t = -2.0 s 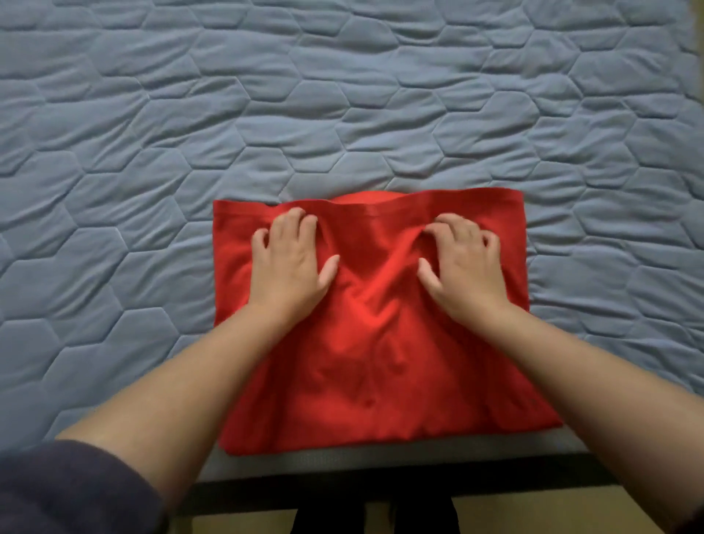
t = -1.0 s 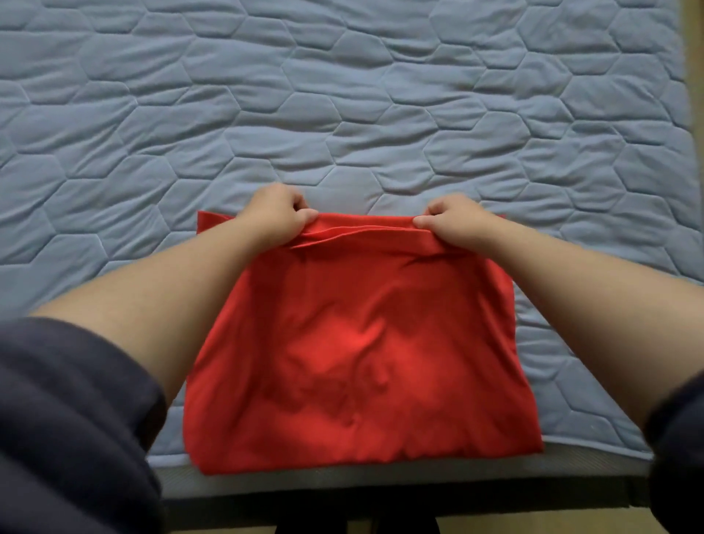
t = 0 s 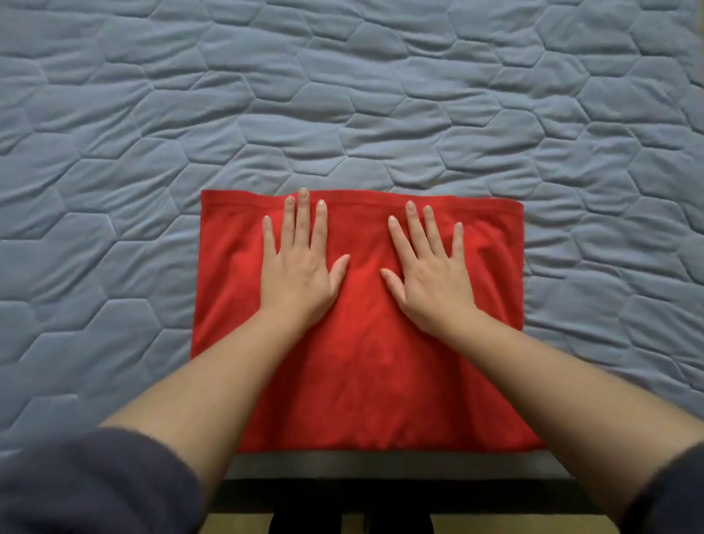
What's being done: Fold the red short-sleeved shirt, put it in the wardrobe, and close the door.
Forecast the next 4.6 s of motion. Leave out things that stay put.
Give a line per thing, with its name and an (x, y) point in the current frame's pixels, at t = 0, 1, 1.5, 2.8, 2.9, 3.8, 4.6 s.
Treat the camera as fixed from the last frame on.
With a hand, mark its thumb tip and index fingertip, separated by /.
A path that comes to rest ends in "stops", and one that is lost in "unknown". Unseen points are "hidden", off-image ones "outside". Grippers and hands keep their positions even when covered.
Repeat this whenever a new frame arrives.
red short-sleeved shirt: (363, 325) (342, 315) (345, 322) (343, 329) (342, 326) (352, 317) (335, 317)
left hand: (343, 255)/(317, 199) (364, 419)/(366, 421) (384, 431)/(371, 415) (220, 387)/(222, 392) (221, 349)/(223, 368) (264, 250)/(238, 206) (284, 384)/(263, 390)
right hand: (385, 268)/(395, 216) (345, 239)/(373, 218) (363, 234)/(387, 216) (452, 442)/(452, 433) (432, 408)/(436, 405) (446, 297)/(474, 265) (327, 249)/(342, 213)

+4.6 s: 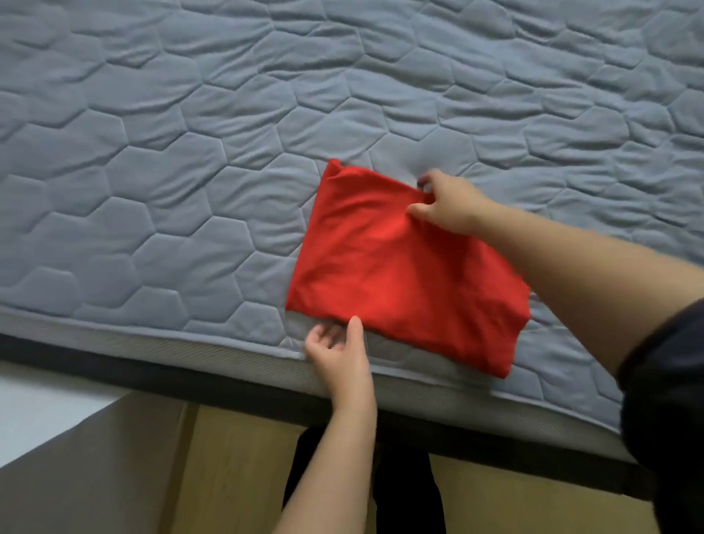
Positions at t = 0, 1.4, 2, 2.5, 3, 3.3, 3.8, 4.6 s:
red short-sleeved shirt: (405, 270) (396, 251) (397, 273) (386, 278) hidden hidden hidden hidden
left hand: (353, 317)/(332, 319) (348, 243)/(341, 257) (340, 245)/(347, 267) (340, 240)/(337, 258) unknown
right hand: (408, 208)/(423, 179) (444, 256)/(452, 244) (444, 253)/(441, 240) (440, 250)/(440, 260) unknown

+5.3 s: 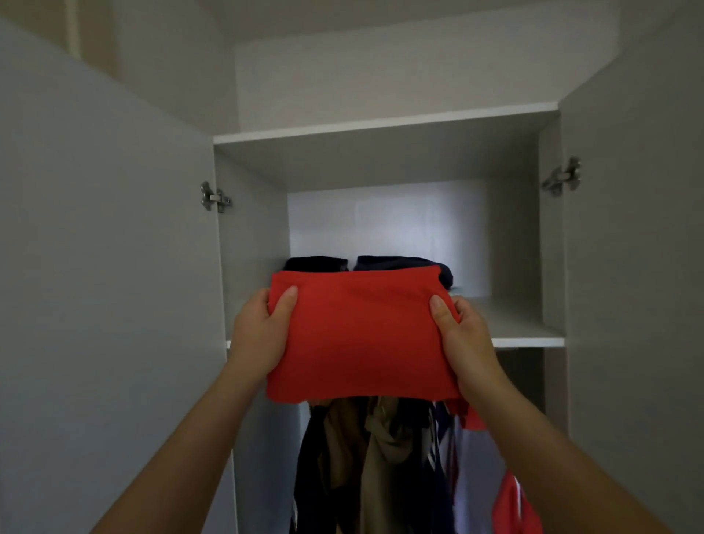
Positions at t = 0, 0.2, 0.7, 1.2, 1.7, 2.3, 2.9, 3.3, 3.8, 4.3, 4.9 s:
red short-sleeved shirt: (361, 335) (337, 305) (314, 324) (312, 323) (302, 325) (292, 313) (292, 313) (292, 313) hidden hidden hidden
white wardrobe door: (104, 297) (104, 297) (104, 297) (104, 297) (104, 297) (104, 297) (104, 297) (67, 328) (174, 311) (283, 287) (294, 287)
left hand: (291, 284)/(295, 296) (286, 267)/(289, 277) (285, 298)/(281, 297) (304, 300)/(305, 299) (295, 304)/(291, 302) (258, 302)/(258, 284) (75, 298)/(60, 234) (12, 302)/(7, 262) (261, 299)/(217, 230) (380, 271)/(360, 236) (381, 267)/(370, 239)
right hand: (432, 289)/(423, 298) (387, 272)/(384, 284) (344, 311)/(341, 316) (316, 303)/(320, 304) (305, 309)/(310, 304) (304, 321)/(304, 303) (129, 412)/(156, 355) outside/(69, 356) (240, 409)/(243, 385) (369, 361)/(375, 373) (379, 369)/(386, 385)

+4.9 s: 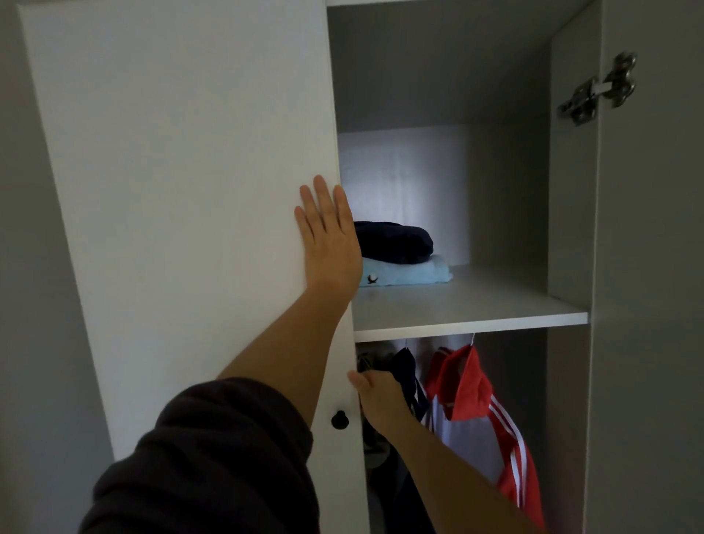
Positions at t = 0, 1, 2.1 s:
white wardrobe door: (198, 264) (282, 262) (282, 262)
white wardrobe door: (651, 275) (651, 275) outside
right hand: (351, 371)/(361, 396) outside outside

